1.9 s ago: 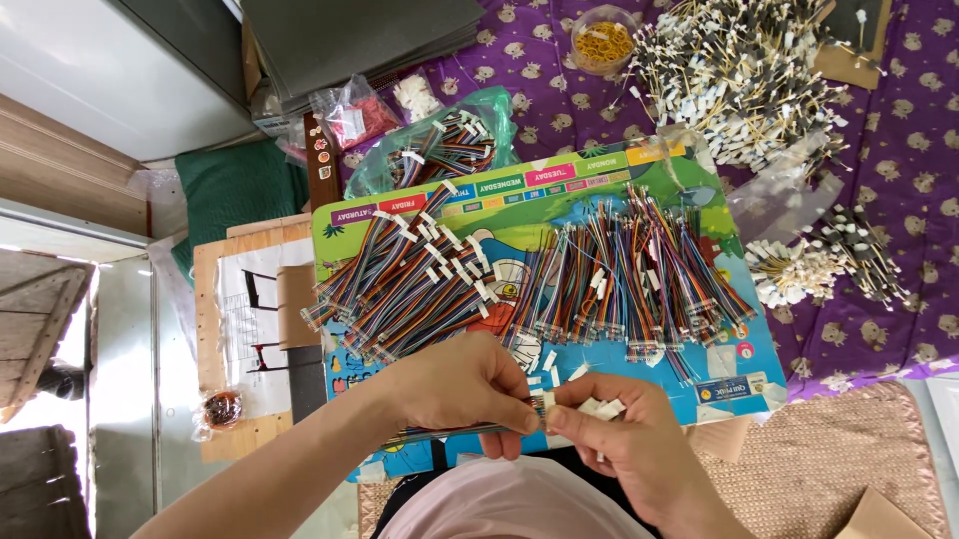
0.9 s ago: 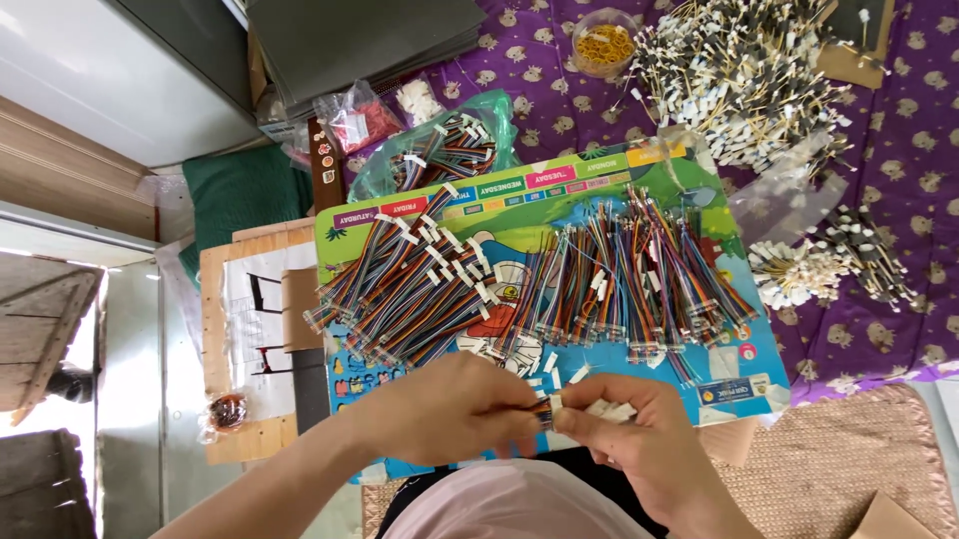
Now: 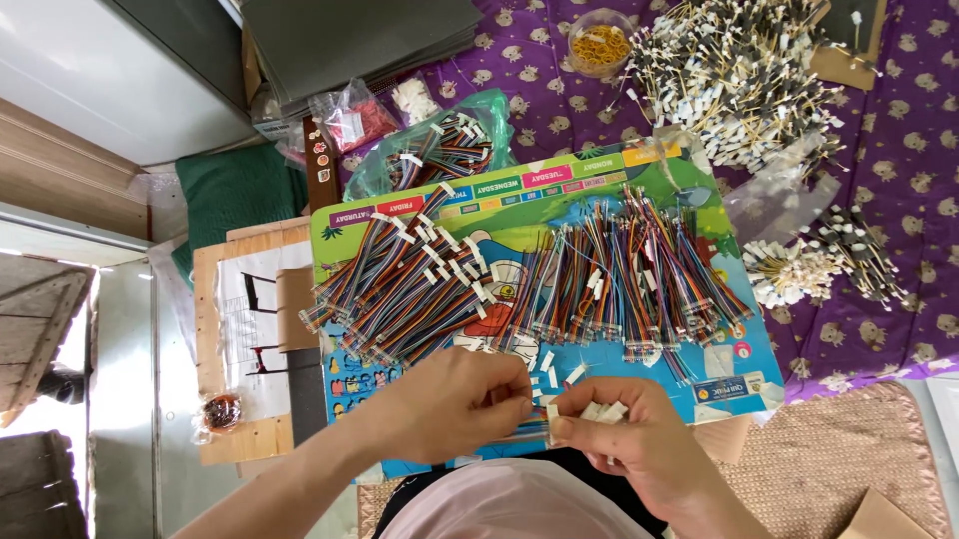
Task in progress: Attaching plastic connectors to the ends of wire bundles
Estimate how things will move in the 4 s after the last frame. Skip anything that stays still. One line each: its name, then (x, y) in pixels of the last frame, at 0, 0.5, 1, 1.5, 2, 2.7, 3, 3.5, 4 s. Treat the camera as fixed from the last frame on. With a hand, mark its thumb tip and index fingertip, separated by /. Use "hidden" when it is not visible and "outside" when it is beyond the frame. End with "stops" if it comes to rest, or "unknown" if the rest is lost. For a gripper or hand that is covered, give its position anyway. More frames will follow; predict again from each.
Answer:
multicolored wire bundle: (502, 434) (514, 407) (519, 398) (509, 404) (432, 329) hidden hidden hidden hidden
white plastic connector: (551, 422) (552, 408) (555, 395) (541, 404) (480, 291) hidden hidden hidden hidden
handful of white connectors: (604, 413) (602, 406) (602, 399) (586, 411) (625, 410) (584, 379) (586, 382) (563, 371) (572, 362)
left hand: (522, 403)/(511, 415) (525, 416)/(510, 434) (526, 405)/(512, 424) (524, 413)/(499, 433) (569, 329)/(531, 311) (520, 330)/(518, 342) (532, 326)/(497, 293) (502, 308)/(500, 299) (516, 289)/(506, 304)
right hand: (551, 425)/(557, 416) (550, 416)/(558, 407) (558, 403)/(559, 389) (544, 411)/(545, 399) (610, 362)/(592, 355) (557, 329)/(538, 344) (568, 344)/(550, 350) (542, 334)/(530, 320) (554, 322)/(549, 307)

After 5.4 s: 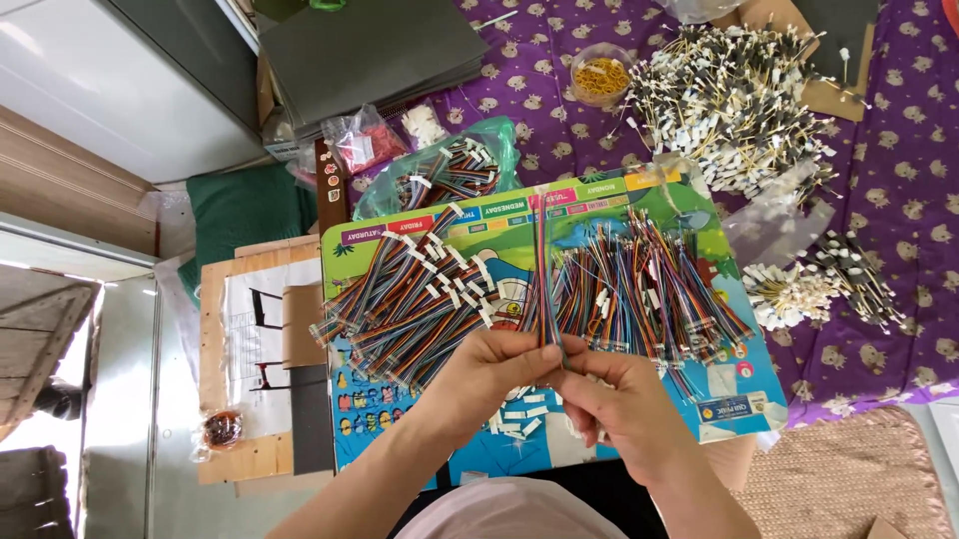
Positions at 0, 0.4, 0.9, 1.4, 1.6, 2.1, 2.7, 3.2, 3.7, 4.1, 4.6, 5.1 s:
multicolored wire bundle: (545, 292) (544, 299) (525, 349) (517, 432) (511, 439) (513, 441) (501, 456) (495, 458) (470, 445) (467, 443) (466, 446) (466, 450)
white plastic connector: hidden hidden hidden hidden hidden hidden (572, 398) (577, 423) (571, 428) (571, 428) (567, 429) (563, 429)
handful of white connectors: (578, 428) (577, 428) hidden hidden hidden (609, 421) (617, 426) (608, 455) (620, 452) (622, 438) (617, 431) (611, 422)
left hand: (557, 353)/(573, 366) (557, 364)/(571, 384) (513, 277)/(535, 288) (570, 382)/(576, 396) (564, 390)/(573, 399) (563, 383)/(573, 400) (562, 425)/(566, 441) (564, 430)/(568, 446) (553, 435)/(553, 453) (554, 441)/(543, 461) stops
right hand: (552, 376)/(557, 404) (557, 375)/(577, 418) (547, 430)/(546, 455) (570, 349)/(555, 359) (571, 354)/(560, 375) (573, 354)/(553, 365) (575, 393)/(565, 386) (574, 422)/(559, 415) (577, 427)/(565, 417) (576, 426)/(574, 416) (569, 431)/(567, 421) (564, 426)/(568, 422)

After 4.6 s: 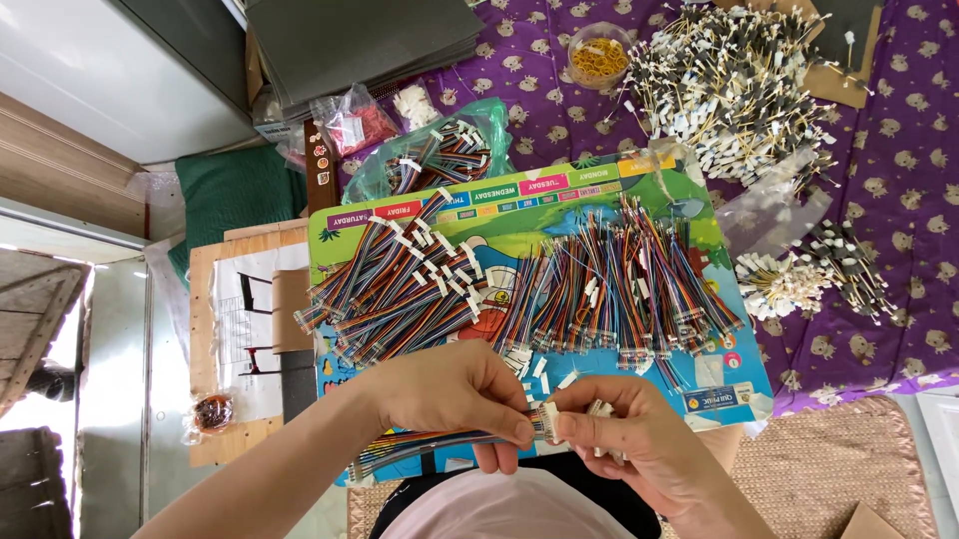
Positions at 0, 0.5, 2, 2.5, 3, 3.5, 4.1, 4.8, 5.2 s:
multicolored wire bundle: (447, 440) (448, 443) (508, 395) (504, 403) (508, 409) (504, 406) (500, 404) (416, 308) hidden
white plastic connector: (551, 422) (548, 421) (537, 396) (532, 407) (528, 413) (532, 412) (523, 402) hidden hidden
handful of white connectors: (602, 425) (596, 416) (584, 400) (579, 407) (572, 415) (573, 412) (569, 404) hidden hidden
left hand: (533, 438)/(522, 457) (533, 439)/(527, 454) (513, 402)/(480, 415) (511, 410)/(488, 424) (516, 413)/(497, 429) (514, 411)/(499, 422) (508, 389)/(495, 410) (519, 333)/(525, 330) (553, 354)/(561, 360)
right hand: (554, 424)/(552, 414) (549, 419)/(554, 414) (540, 400)/(540, 391) (535, 408)/(534, 401) (531, 417)/(530, 402) (537, 412)/(531, 402) (525, 407)/(521, 394) (629, 334)/(639, 338) (632, 347)/(640, 348)

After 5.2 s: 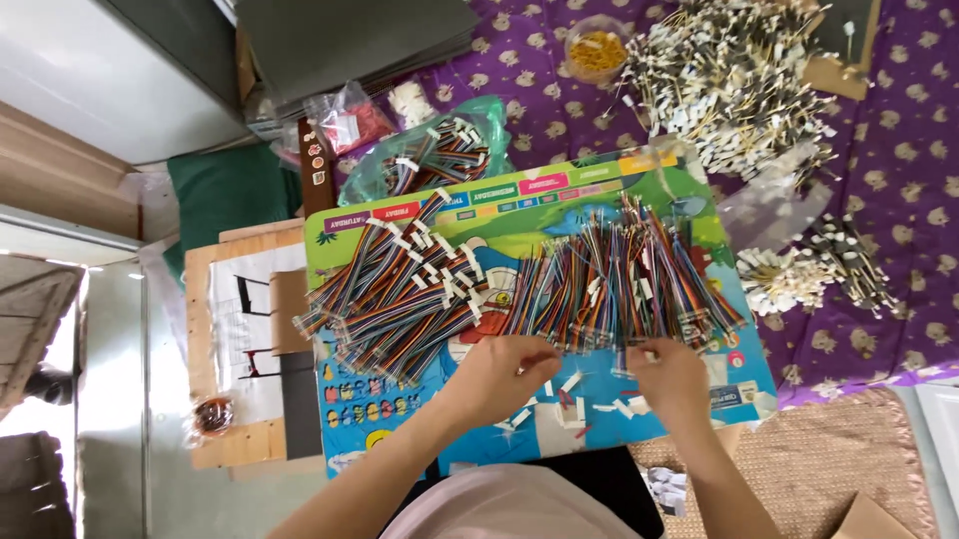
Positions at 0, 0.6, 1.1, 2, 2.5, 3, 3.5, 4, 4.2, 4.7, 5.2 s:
multicolored wire bundle: (620, 311) (598, 376) (601, 357) (551, 329) (532, 327) (514, 413) (517, 442) (503, 441) (507, 442) (507, 438) (489, 430)
handful of white connectors: hidden (653, 446) hidden hidden hidden hidden (608, 422) (600, 422) (603, 426) (597, 426) (592, 427)
left hand: (554, 360)/(561, 365) (583, 375)/(607, 377) (569, 385)/(601, 370) (558, 364)/(574, 368) (562, 356)/(572, 367) (546, 340)/(546, 366) (565, 388)/(499, 404) (559, 390)/(563, 398) (557, 388)/(562, 396) (561, 383)/(546, 410) (551, 376)/(558, 384)
right hand: (632, 349)/(639, 349) (613, 395)/(594, 395) (571, 386)/(563, 414) (564, 402)/(561, 429) (558, 402)/(579, 449) (583, 383)/(614, 454) (571, 347)/(590, 387) (557, 349)/(566, 381) (569, 346)/(596, 413) (565, 355)/(550, 359) (581, 336)/(536, 355)

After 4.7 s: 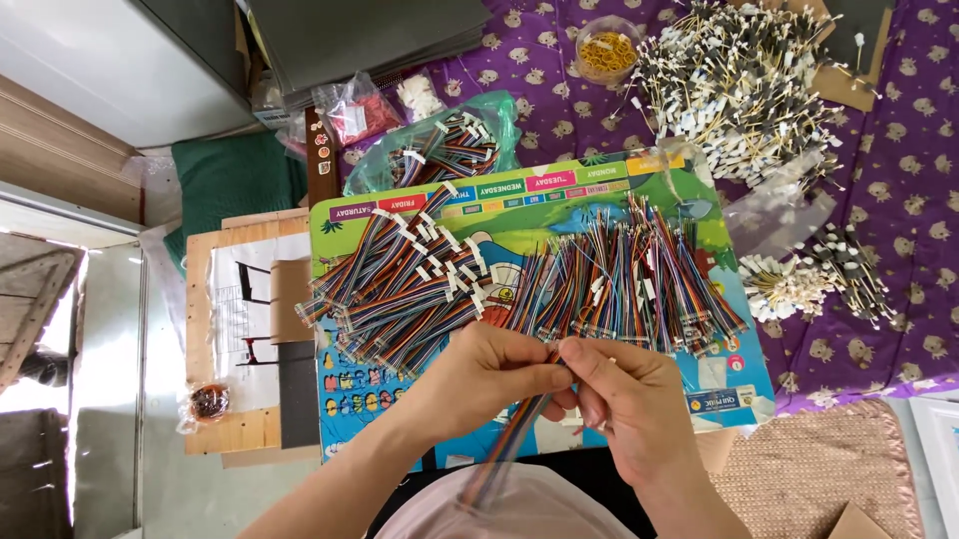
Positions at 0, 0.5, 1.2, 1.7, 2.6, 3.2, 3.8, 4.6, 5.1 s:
multicolored wire bundle: (512, 428) (494, 419) (480, 432) (461, 427) (457, 422) (455, 423) (451, 426) (500, 407) (516, 389)
white plastic connector: hidden hidden (576, 396) (568, 411) (565, 410) (565, 412) (557, 406) (553, 397) (542, 389)
handful of white connectors: (602, 419) (596, 420) (597, 429) (615, 436) (613, 439) (613, 441) (605, 411) (602, 403) (588, 396)
left hand: (569, 374)/(552, 401) (558, 367)/(564, 377) (557, 406)/(563, 421) (543, 421)/(544, 437) (540, 422)/(538, 436) (539, 422)/(535, 439) (539, 418)/(527, 434) (538, 401)/(515, 431) (531, 393)/(504, 411)
right hand: (572, 348)/(556, 352) (589, 329)/(542, 348) (566, 393)/(556, 378) (575, 410)/(559, 394) (573, 409)/(562, 394) (574, 412)/(565, 396) (559, 407)/(564, 407) (553, 401)/(554, 393) (546, 390)/(545, 382)

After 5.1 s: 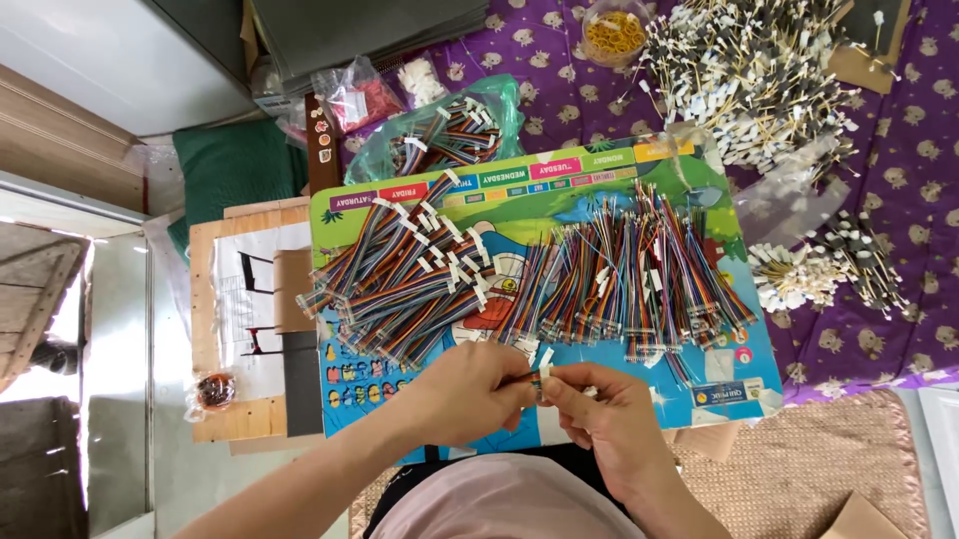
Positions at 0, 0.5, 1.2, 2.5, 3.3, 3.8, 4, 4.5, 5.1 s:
multicolored wire bundle: (517, 385) (409, 304) hidden hidden hidden hidden hidden hidden hidden
multicolored wire bundle: hidden (624, 283) (637, 350) (603, 386) (571, 333) (562, 342) (559, 342) (570, 347) (561, 329)
handful of white connectors: (590, 392) hidden hidden hidden hidden (632, 425) (629, 426) (633, 430) hidden
left hand: (533, 390)/(505, 408) (481, 296)/(487, 267) (557, 334)/(572, 356) (568, 361)/(567, 356) (595, 386)/(560, 413) (572, 323)/(581, 331) (563, 313)/(571, 338) (573, 346)/(580, 362) (571, 332)/(577, 354)
right hand: (548, 386)/(547, 377) (616, 338)/(630, 337) (676, 410)/(698, 434) (638, 429)/(647, 458) (604, 390)/(597, 412) (587, 412)/(589, 431) (585, 415)/(593, 437) (582, 418)/(576, 429) (572, 416)/(568, 433)

